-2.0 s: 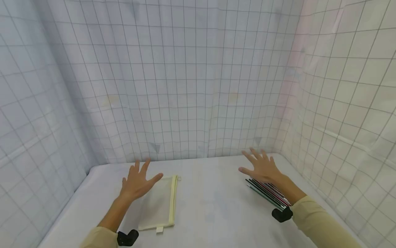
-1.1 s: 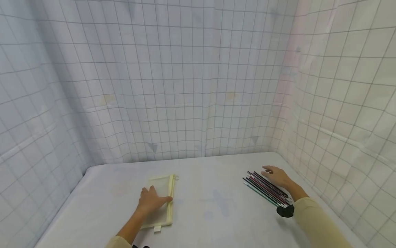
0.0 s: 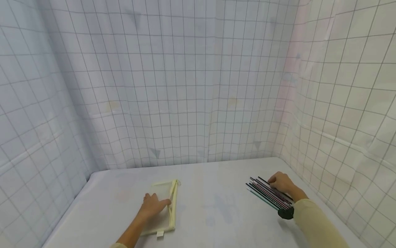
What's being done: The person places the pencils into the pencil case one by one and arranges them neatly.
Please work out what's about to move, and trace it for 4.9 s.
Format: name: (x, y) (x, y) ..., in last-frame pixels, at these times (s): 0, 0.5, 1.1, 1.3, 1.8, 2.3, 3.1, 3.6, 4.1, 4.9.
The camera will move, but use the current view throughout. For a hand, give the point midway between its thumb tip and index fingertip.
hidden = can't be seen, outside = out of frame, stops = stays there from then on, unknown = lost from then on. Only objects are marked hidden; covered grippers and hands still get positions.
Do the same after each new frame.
black pencil with white end: (275, 189) (271, 185) (246, 181) (235, 182) (211, 189) (190, 198) (173, 205) (168, 203) stops
right hand: (263, 184) (258, 179) (235, 174) (224, 175) (201, 181) (182, 189) (166, 192) (163, 192) (167, 189) (184, 182)

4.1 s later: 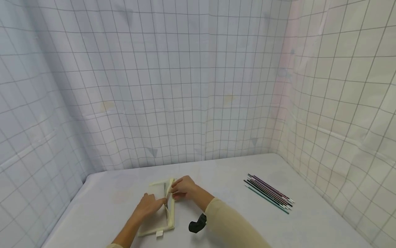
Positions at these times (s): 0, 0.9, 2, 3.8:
right hand: (165, 189) (182, 181) (209, 174) (259, 179)

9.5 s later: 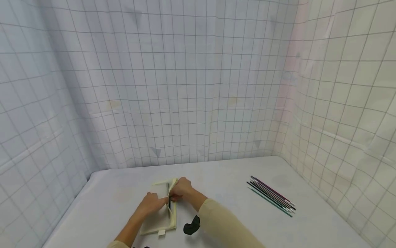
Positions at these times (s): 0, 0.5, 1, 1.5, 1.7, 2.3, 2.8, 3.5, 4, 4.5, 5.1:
right hand: (164, 194) (163, 193) (167, 191) (175, 186) (178, 184) (194, 178) (204, 177) (220, 173) (237, 173) (250, 175) (259, 182)

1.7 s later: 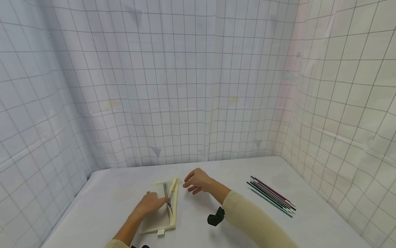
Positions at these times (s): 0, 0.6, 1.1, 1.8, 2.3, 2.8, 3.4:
right hand: (178, 184) (194, 178) (204, 177) (220, 173) (237, 172) (251, 175) (260, 182)

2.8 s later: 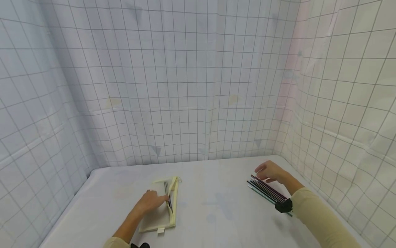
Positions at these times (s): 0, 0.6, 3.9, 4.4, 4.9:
red pencil with white end: (272, 188) (272, 188) (246, 186) (233, 190) (214, 194)
right hand: (251, 174) (260, 181) (232, 178) (219, 181) (201, 185)

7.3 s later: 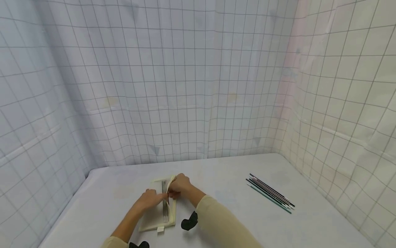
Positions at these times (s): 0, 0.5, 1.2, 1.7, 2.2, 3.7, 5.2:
right hand: (163, 189) (170, 183) (179, 182) (190, 181) (201, 180) (244, 172) (257, 179)

